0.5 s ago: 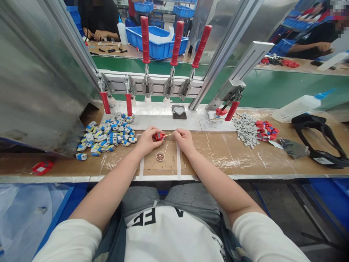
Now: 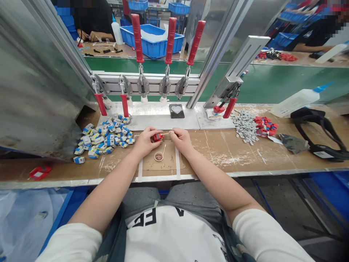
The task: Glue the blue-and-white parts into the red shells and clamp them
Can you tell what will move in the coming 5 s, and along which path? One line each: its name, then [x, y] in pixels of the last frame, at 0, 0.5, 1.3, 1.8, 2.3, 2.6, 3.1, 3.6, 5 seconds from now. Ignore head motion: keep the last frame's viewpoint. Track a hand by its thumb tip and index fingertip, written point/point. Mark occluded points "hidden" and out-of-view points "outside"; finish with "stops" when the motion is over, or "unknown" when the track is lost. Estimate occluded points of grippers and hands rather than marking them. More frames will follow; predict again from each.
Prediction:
red plastic shell: [157, 137] [156, 133] [155, 131] [160, 122] [159, 121] [161, 122] [162, 122] [161, 121] [176, 105]
blue-and-white part: hidden hidden [152, 120] [179, 115] [170, 117] [168, 121] [167, 121] [165, 122] hidden
thin glue applicator stick: [166, 134] [165, 149] hidden hidden hidden hidden hidden hidden hidden
left hand: [161, 141]/[163, 133] [160, 136]/[159, 127] [158, 135]/[155, 127] [163, 124]/[159, 110] [161, 124]/[159, 113] [164, 127]/[161, 116] [164, 125]/[162, 116] [162, 122]/[161, 116] [180, 108]/[177, 103]
right hand: [171, 132]/[178, 138] [159, 140]/[163, 145] [148, 116]/[147, 114] [183, 113]/[175, 113] [172, 120]/[166, 115] [167, 125]/[163, 117] [167, 124]/[164, 118] [165, 123]/[163, 120] [181, 110]/[179, 108]

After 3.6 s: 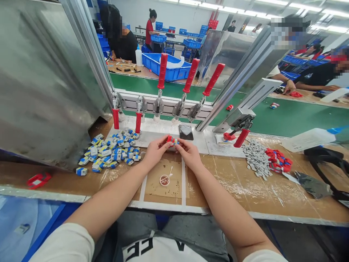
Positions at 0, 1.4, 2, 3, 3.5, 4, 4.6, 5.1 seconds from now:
red plastic shell: [171, 140] [189, 127] [186, 126] [187, 127] [187, 127] [183, 125] [187, 128] [187, 128]
red plastic shell: [39, 180] [39, 180] [39, 180] [39, 180] [39, 180] [39, 180] [39, 180] [34, 185]
red-handled toggle clamp: [214, 79] [214, 79] [217, 91] [201, 123] [199, 124] [193, 123] [194, 128] [194, 128]
large red-handled press lever: [241, 138] [241, 138] [241, 138] [241, 138] [241, 138] [241, 138] [241, 138] [259, 117]
left hand: [173, 143]/[171, 136] [192, 131]/[188, 125] [188, 129]/[187, 124] [188, 131]/[189, 125] [188, 132]/[188, 125] [186, 132]/[188, 124] [116, 161]/[117, 153] [49, 187]/[33, 178]
right hand: [175, 145]/[173, 140] [192, 133]/[189, 130] [247, 60]/[210, 79] [205, 129]/[200, 142] [191, 137]/[192, 143] [178, 140]/[181, 140] [198, 163]/[202, 172] unknown

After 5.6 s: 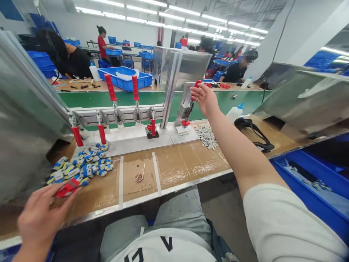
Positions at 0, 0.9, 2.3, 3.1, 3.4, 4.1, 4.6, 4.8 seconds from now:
red plastic shell: [59, 197] [144, 152] [141, 156] stops
assembled red shell with insert: [185, 124] hidden [214, 107] stops
thin glue applicator stick: hidden hidden [143, 175] [148, 152] [150, 152] [148, 154] [151, 154] [146, 170]

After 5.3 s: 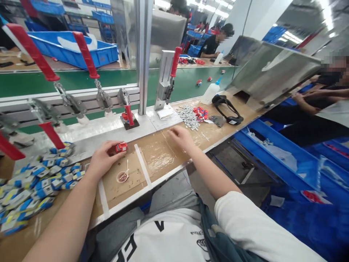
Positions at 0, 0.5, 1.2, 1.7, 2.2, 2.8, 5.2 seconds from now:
red plastic shell: [120, 148] [117, 146] [115, 145] hidden hidden [116, 143] [167, 161]
blue-and-white part: hidden hidden hidden hidden [77, 155] [129, 131] [166, 155]
right hand: [168, 133]/[169, 135] [197, 126]/[196, 124] [185, 126]/[185, 126] [86, 176]/[90, 175] [75, 158]/[68, 150] [129, 130]/[125, 127] [164, 166]/[169, 160]

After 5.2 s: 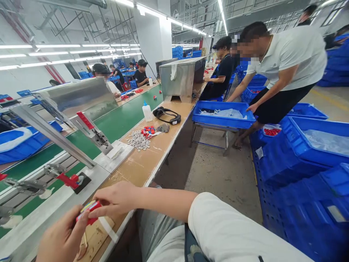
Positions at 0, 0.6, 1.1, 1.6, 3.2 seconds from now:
red plastic shell: [92, 213] [112, 182] [111, 157] [112, 152] [112, 152]
large red-handled press lever: [85, 121] [85, 121] [85, 121] [86, 130] [112, 146]
left hand: [88, 210]/[85, 226] [109, 177]/[111, 188] [118, 156]/[116, 156] [118, 153]/[114, 152] [116, 153]/[114, 152]
right hand: [86, 221]/[100, 208] [109, 178]/[117, 183] [113, 146]/[120, 152] [75, 112]/[82, 126] [108, 148]/[111, 149]

